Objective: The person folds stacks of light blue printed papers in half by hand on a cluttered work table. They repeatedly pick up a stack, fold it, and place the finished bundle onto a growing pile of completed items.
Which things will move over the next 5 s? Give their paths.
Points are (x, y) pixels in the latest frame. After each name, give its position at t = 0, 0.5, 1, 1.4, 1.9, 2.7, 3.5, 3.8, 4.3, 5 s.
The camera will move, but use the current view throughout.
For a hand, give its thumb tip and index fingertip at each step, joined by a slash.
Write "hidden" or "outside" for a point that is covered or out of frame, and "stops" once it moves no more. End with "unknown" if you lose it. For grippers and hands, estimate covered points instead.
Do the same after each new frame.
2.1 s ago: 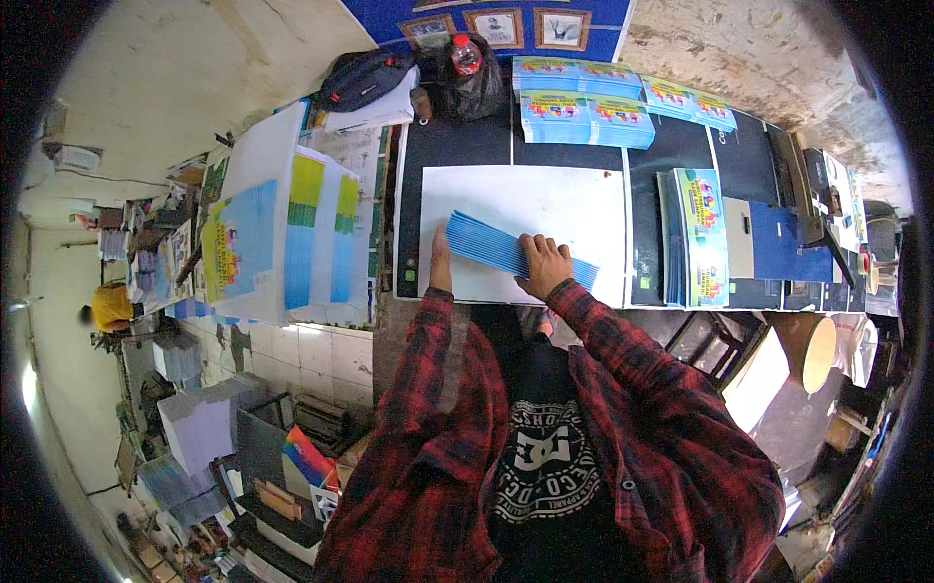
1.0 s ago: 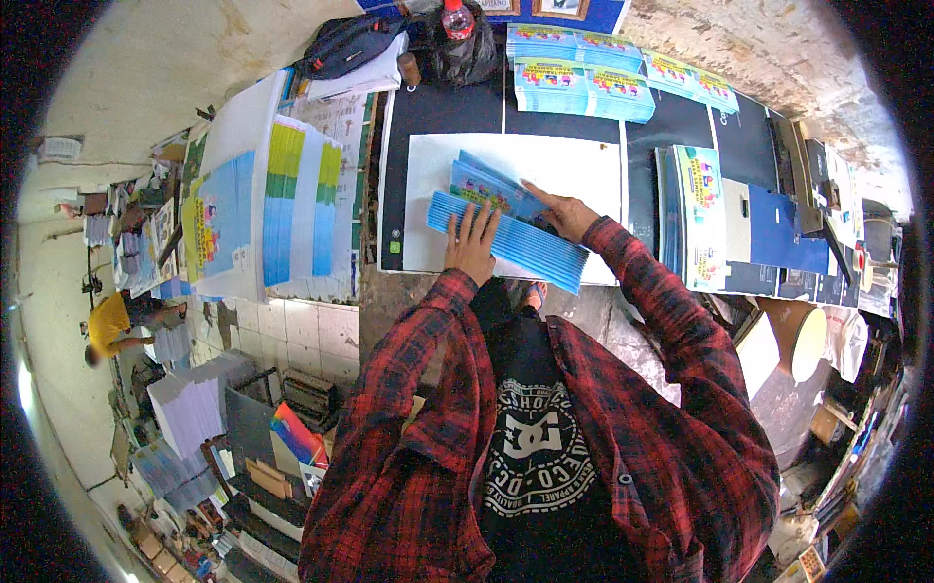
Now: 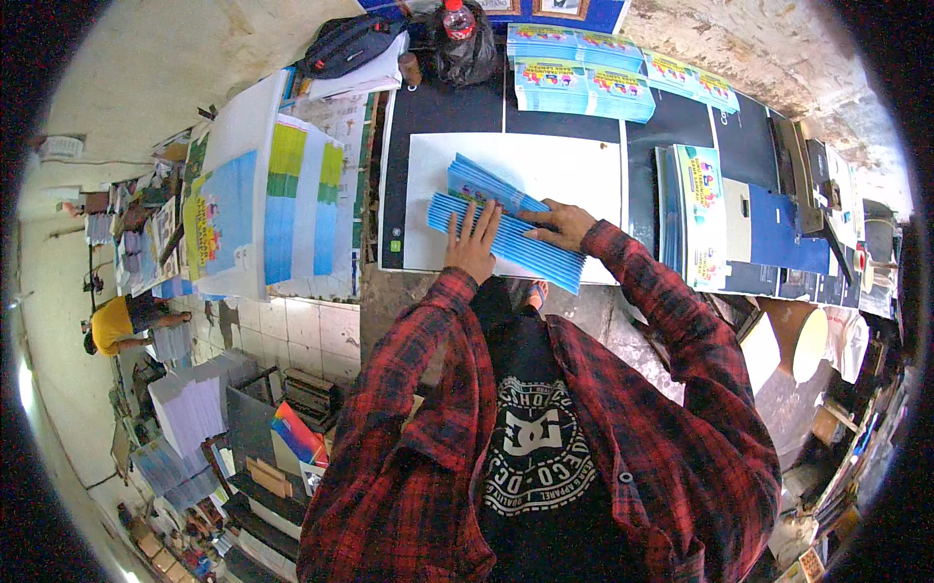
small bundle of light blue booklets: (498, 189) (498, 193) (496, 199) (546, 159) (729, 185) (705, 215) stops
small bundle of light blue booklets: (585, 87) (585, 87) (585, 87) (585, 87) (585, 87) (585, 87) (595, 89) (592, 79) (504, 146) (509, 220)
left hand: (489, 254)/(498, 208) (489, 252)/(498, 206) (490, 252)/(499, 208) (484, 252)/(486, 221) (476, 250)/(480, 220) (481, 250)/(483, 219) (491, 252)/(492, 217) (492, 254)/(493, 220) (494, 253)/(493, 218) (494, 256)/(497, 210)
right hand: (532, 233)/(522, 217) (532, 227)/(535, 214) (530, 230)/(527, 196) (540, 169)/(551, 157) (711, 201)/(704, 191) (694, 223)/(679, 214) (595, 86)/(592, 102) (585, 70)/(585, 85) (538, 166)/(538, 159) (526, 223)/(519, 213)

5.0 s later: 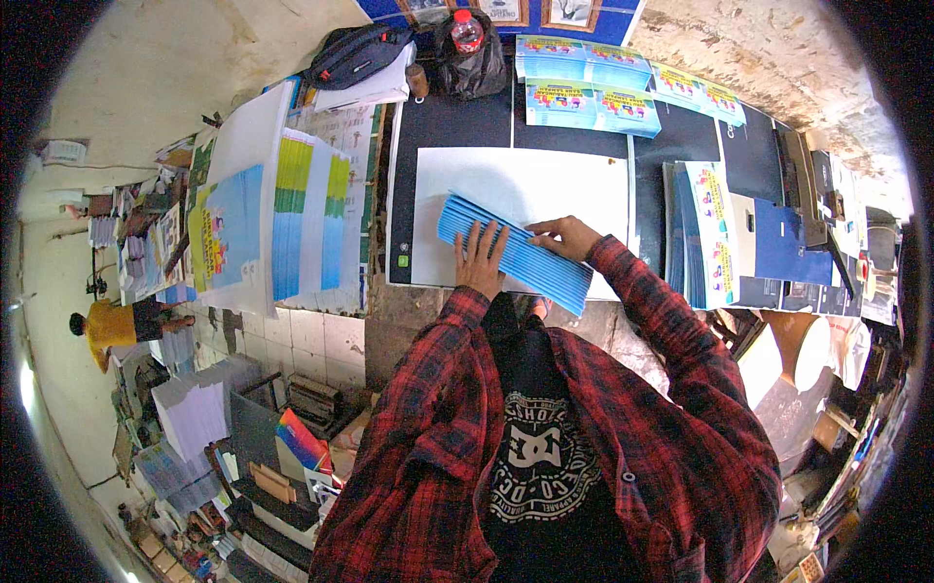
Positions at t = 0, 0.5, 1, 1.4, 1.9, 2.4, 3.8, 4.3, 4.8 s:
stack of light blue booklets: (517, 254) (517, 254) (519, 253) (520, 254) (520, 256) hidden (421, 207) (443, 212) (454, 230)
small bundle of light blue booklets: (518, 238) (511, 208) (511, 203) (516, 200) (515, 203) (515, 211) (583, 197) (574, 227) (628, 306)
right hand: (534, 240)/(527, 229) (542, 236)/(527, 216) (535, 243)/(528, 222) (539, 237)/(527, 219) (538, 245)/(530, 226) (544, 237)/(541, 226) (597, 228)/(600, 214) (581, 251)/(587, 236) (632, 333)/(637, 305)

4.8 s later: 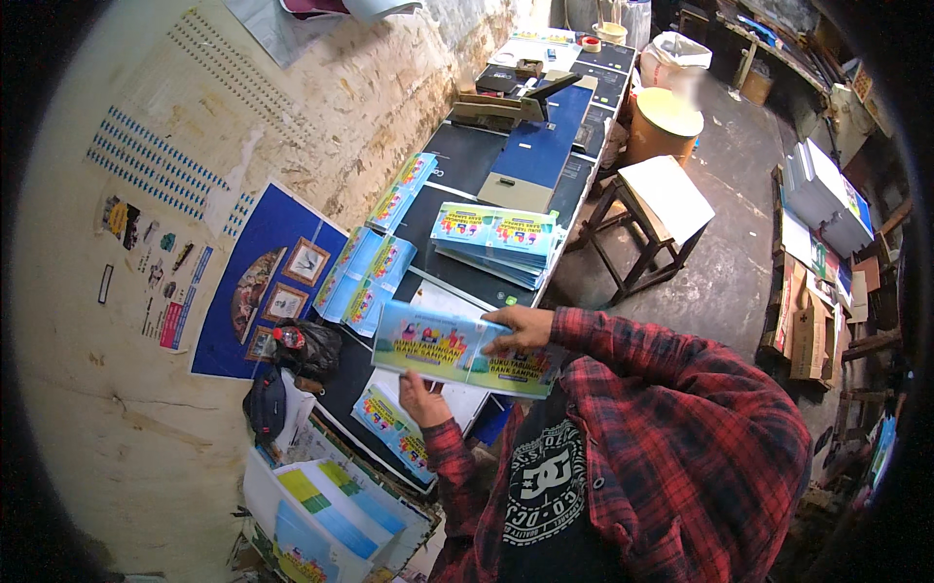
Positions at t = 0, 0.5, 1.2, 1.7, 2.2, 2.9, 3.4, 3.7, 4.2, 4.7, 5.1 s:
small bundle of light blue booklets: (464, 348) (479, 236) (473, 268) (474, 269) hidden hidden hidden hidden hidden hidden hidden
thick pile of light blue booklets: (492, 246) (492, 246) (492, 246) (492, 246) (445, 278) (456, 281) (463, 282) (472, 291) (470, 286) (469, 294) (482, 296)
left hand: (411, 372)/(412, 361) (473, 252)/(469, 256) (468, 264)/(490, 260) (471, 262)/(488, 262) unknown
right hand: (487, 351)/(479, 336) (487, 232)/(482, 209) (473, 266)/(489, 257) (473, 253)/(485, 263) (454, 288)/(432, 266) (462, 310)/(429, 283) (467, 289)/(447, 278) (482, 300)/(450, 289) (471, 272)/(474, 261) (486, 215)/(479, 240) (518, 224)/(514, 238)

